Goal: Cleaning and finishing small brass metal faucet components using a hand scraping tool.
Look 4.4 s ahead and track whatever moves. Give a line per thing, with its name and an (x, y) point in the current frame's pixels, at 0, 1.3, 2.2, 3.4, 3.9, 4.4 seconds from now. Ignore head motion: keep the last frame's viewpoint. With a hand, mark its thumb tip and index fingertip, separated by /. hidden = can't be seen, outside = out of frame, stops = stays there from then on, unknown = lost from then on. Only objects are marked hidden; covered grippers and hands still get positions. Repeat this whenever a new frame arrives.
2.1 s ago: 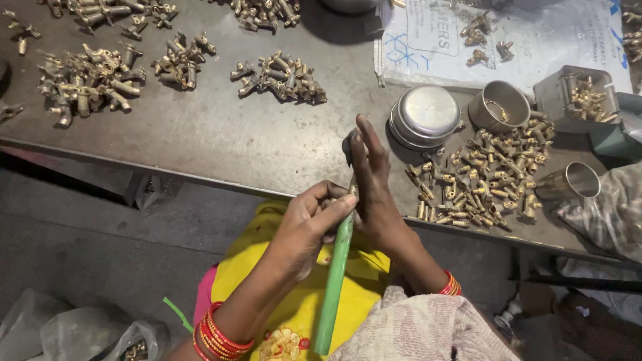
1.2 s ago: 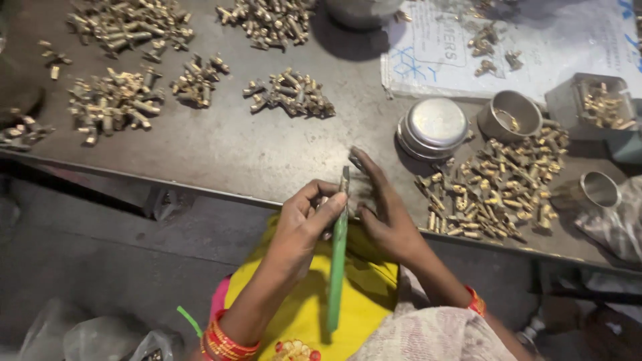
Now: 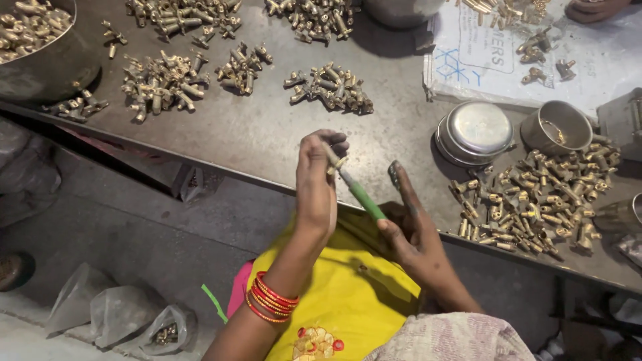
green-handled scraping tool: (369, 206) (390, 221) (466, 170) (387, 186) (378, 197) (376, 203)
brass faucet component: (332, 158) (311, 122) hidden (491, 49) stops
brass faucet component: hidden hidden (322, 131) (337, 142) (335, 152) (323, 179)
left hand: (311, 140)/(331, 134) (308, 126)/(302, 96) (335, 128)/(335, 109) (344, 138)/(352, 135) (334, 146)/(326, 117) (337, 176)/(341, 157)
right hand: (379, 226)/(398, 172) (414, 227)/(400, 192) (474, 181)/(490, 144) (397, 200)/(414, 153) (396, 209)/(403, 166) (390, 215)/(405, 167)

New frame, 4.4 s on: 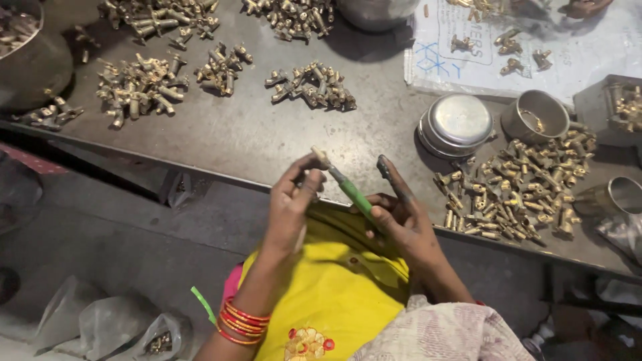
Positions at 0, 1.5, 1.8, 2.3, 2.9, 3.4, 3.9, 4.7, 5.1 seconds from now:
green-handled scraping tool: (359, 200) (354, 266) (349, 272) (358, 243) (354, 213) (359, 201) (371, 192) (371, 214) (378, 195)
brass faucet component: (304, 178) (352, 228) (350, 233) (346, 201) (293, 156) (323, 162) (331, 150) (290, 134) (326, 155)
left hand: (318, 175)/(321, 155) (374, 193)/(384, 195) (375, 194)/(381, 199) (365, 184)/(369, 184) (271, 130)/(295, 131) (317, 141)/(319, 127) (326, 147)/(331, 125) (281, 132)/(279, 112) (318, 151)/(321, 132)
right hand: (373, 210)/(386, 162) (367, 192)/(389, 136) (359, 189)/(363, 143) (379, 206)/(383, 149) (370, 235)/(386, 178) (379, 224)/(400, 167) (386, 212)/(400, 165) (390, 222)/(390, 173) (386, 219)/(408, 162)

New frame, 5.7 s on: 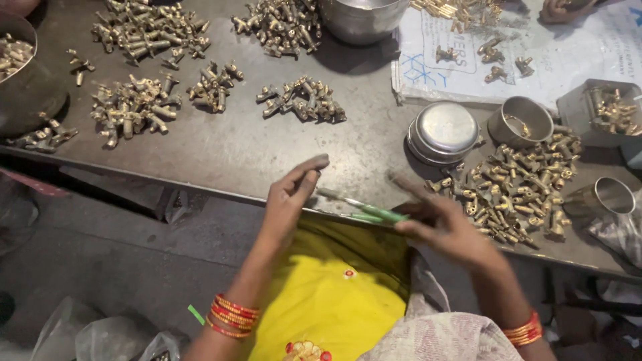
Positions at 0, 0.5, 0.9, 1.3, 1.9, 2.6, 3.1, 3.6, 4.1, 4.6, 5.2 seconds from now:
green-handled scraping tool: (379, 212) (424, 181) (370, 179) (367, 181) (343, 204) (344, 210) (343, 275) (334, 281) (333, 281) (343, 214) (338, 209)
brass faucet component: hidden hidden (325, 137) (324, 145) (299, 168) (307, 192) (338, 216) (334, 243) (333, 245) (301, 190) (295, 174)
left hand: (315, 173)/(324, 161) (318, 108)/(316, 96) (319, 135)/(321, 129) (328, 157)/(326, 146) (297, 164)/(299, 143) (323, 183)/(326, 171) (359, 208)/(363, 207) (355, 205)/(365, 206) (354, 206)/(360, 210) (323, 175)/(318, 178) (287, 156)/(297, 150)
right hand: (397, 230)/(392, 178) (431, 201)/(460, 159) (382, 199)/(400, 152) (372, 199)/(383, 151) (360, 218)/(365, 173) (357, 223)/(370, 172) (348, 205)/(376, 134) (360, 205)/(377, 139) (348, 196)/(345, 158) (355, 236)/(365, 184) (352, 233)/(370, 174)

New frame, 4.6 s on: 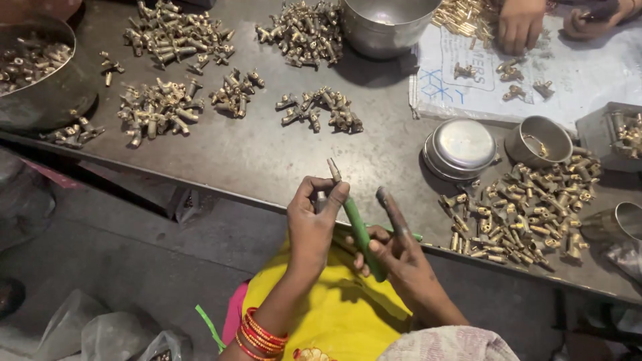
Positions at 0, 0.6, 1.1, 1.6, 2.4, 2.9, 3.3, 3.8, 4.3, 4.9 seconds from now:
green-handled scraping tool: (358, 225) (354, 219) (369, 215) (368, 232) (371, 217) (396, 219) (436, 191) (392, 200) (386, 199) (364, 217)
brass faucet component: (320, 199) (315, 183) (329, 177) (325, 181) (332, 179) (346, 195) (415, 145) (511, 74) stops
brass faucet component: hidden hidden hidden hidden hidden hidden hidden (330, 139) (339, 164) (297, 175)
left hand: (341, 185)/(335, 188) (306, 166)/(316, 160) (320, 172)/(328, 153) (320, 180)/(321, 158) (328, 179)/(330, 161) (333, 182)/(339, 170) (321, 116)/(311, 115) (327, 140)/(329, 134) (329, 164)/(332, 150) (310, 168)/(302, 143)
right hand: (370, 247)/(381, 196) (367, 244)/(387, 186) (383, 234)/(400, 186) (390, 237)/(372, 247) (385, 237)/(399, 192) (413, 235)/(410, 193) (448, 211)/(473, 177) (405, 218)/(420, 181) (389, 217)/(403, 170) (387, 231)/(384, 187)

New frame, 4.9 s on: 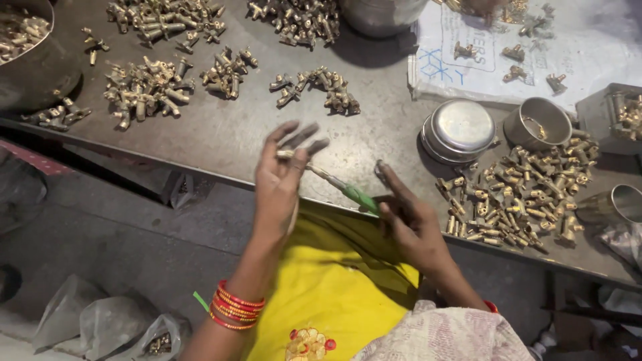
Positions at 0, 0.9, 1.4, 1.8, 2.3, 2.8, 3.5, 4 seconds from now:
green-handled scraping tool: (361, 199) (354, 236) (372, 265) (368, 281) (357, 256) (374, 201) (380, 177) (391, 157)
brass faucet component: (292, 156) (329, 190) (359, 214) (363, 238) (360, 217) (361, 155) (330, 125) (353, 127)
left hand: (305, 149)/(297, 123) (351, 175)/(356, 173) (381, 189)/(387, 193) (387, 193)/(392, 198) (388, 175)/(398, 184) (387, 147)/(390, 153) (318, 97)/(332, 101) (344, 106)/(346, 102)
right hand: (385, 213)/(382, 169) (365, 210)/(385, 151) (382, 193)/(400, 143) (370, 187)/(411, 133) (383, 174)/(404, 124) (422, 151)/(407, 96) (394, 197)/(410, 153) (402, 179)/(434, 129)

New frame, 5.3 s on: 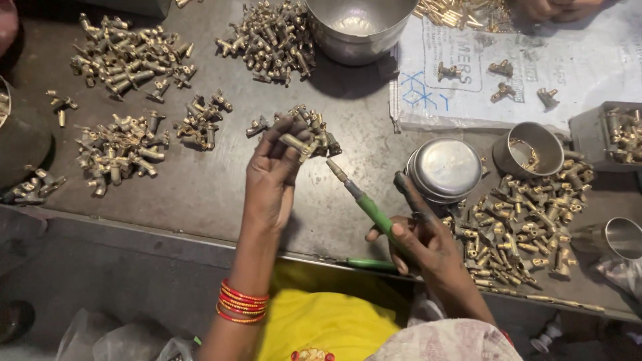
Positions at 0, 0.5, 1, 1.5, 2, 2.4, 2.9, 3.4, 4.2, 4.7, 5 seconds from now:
green-handled scraping tool: (374, 212) (370, 215) (372, 206) (372, 204) (373, 225) (372, 214) (380, 211) (377, 215) (444, 197) (397, 203) (385, 201)
brass faucet component: (298, 145) (330, 176) (330, 166) (329, 165) (322, 166) (305, 151) (320, 161) (328, 171) (423, 109) (480, 72) (480, 72)
brass faucet component: hidden hidden hidden hidden hidden hidden hidden hidden hidden (340, 139) (348, 153)
left hand: (296, 148)/(289, 120) (327, 173)/(326, 155) (323, 158)/(330, 142) (322, 160)/(325, 139) (312, 161)/(310, 140) (297, 148)/(297, 127) (311, 156)/(312, 137) (318, 164)/(321, 146) (322, 162)/(324, 147) (339, 146)/(338, 138) (344, 165)/(342, 150)
right hand: (396, 228)/(401, 178) (388, 233)/(399, 179) (382, 228)/(400, 181) (384, 225)/(398, 177) (393, 226)/(383, 247) (396, 228)/(397, 181) (395, 231)/(407, 180) (397, 228)/(405, 180) (446, 204)/(455, 162) (413, 219)/(435, 175) (397, 220)/(419, 172)

